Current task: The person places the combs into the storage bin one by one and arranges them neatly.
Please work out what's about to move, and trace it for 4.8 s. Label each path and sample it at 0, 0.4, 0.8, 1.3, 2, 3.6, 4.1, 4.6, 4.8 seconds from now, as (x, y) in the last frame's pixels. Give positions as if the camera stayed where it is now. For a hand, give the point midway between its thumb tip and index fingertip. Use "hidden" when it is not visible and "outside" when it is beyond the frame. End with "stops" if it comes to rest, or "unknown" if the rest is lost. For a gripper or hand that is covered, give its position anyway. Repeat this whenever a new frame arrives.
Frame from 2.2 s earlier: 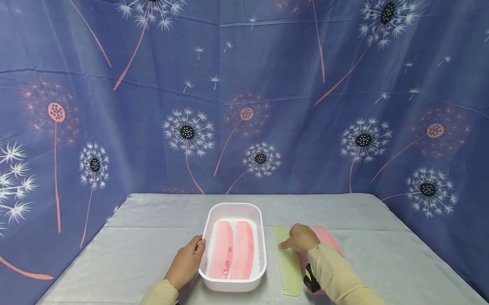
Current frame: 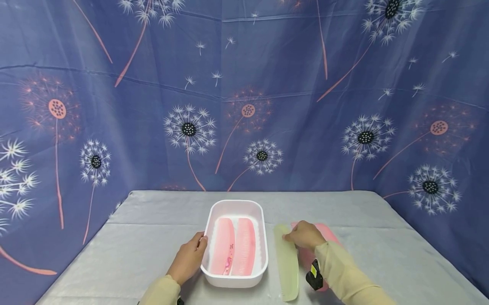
pale yellow-green comb: (287, 262) (291, 256) (293, 247) (290, 233) (274, 229) (231, 240) (225, 243) (224, 247) (223, 247)
right hand: (293, 243) (299, 237) (301, 229) (299, 216) (281, 211) (238, 223) (236, 228) (237, 234) (238, 233)

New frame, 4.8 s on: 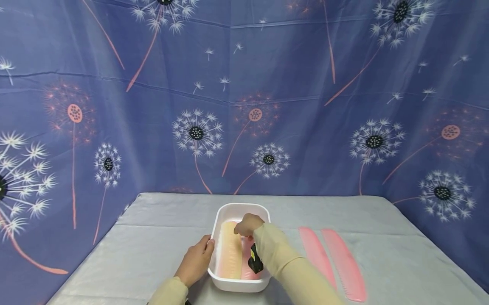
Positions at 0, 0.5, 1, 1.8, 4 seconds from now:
right hand: (244, 236) (253, 228) (259, 220) (288, 220) (323, 251)

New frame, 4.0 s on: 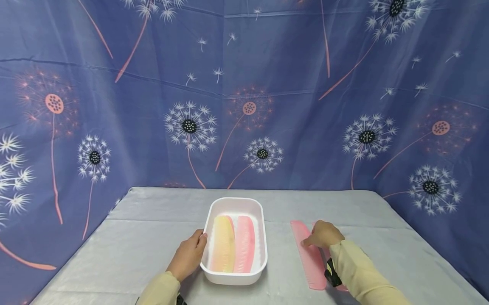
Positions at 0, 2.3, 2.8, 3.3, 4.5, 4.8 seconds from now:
pink comb: (309, 255) hidden (299, 238) (289, 229) (249, 234) (246, 237)

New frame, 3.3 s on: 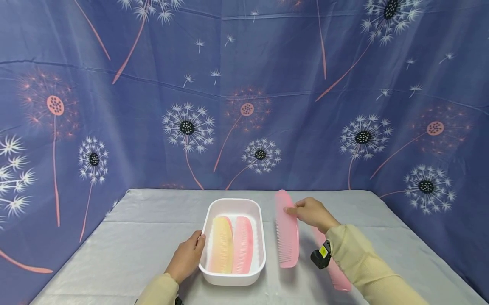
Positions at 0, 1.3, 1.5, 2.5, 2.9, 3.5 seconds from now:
pink comb: (287, 229) (247, 234) (244, 238) (243, 243) stops
right hand: (294, 217) (256, 219) (254, 222) (250, 231) (253, 231) (259, 228)

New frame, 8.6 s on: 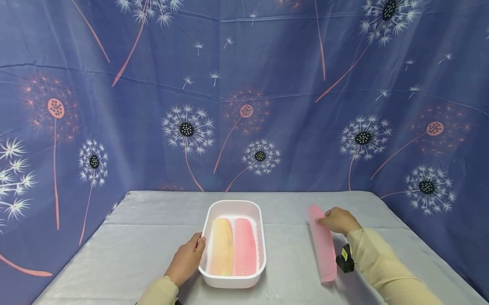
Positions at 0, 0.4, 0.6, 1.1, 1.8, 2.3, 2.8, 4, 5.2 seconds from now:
pink comb: (322, 243) (317, 237) (314, 234) (291, 224) (256, 218) (237, 229) (225, 237) (220, 244) (220, 245)

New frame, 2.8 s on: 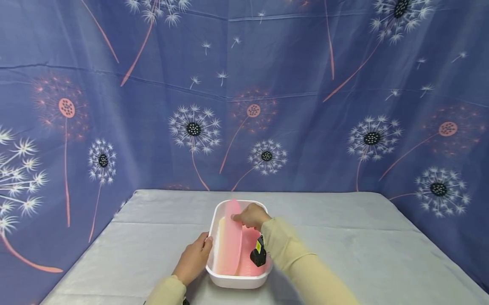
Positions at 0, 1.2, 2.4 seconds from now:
right hand: (240, 223) (238, 232) (249, 218)

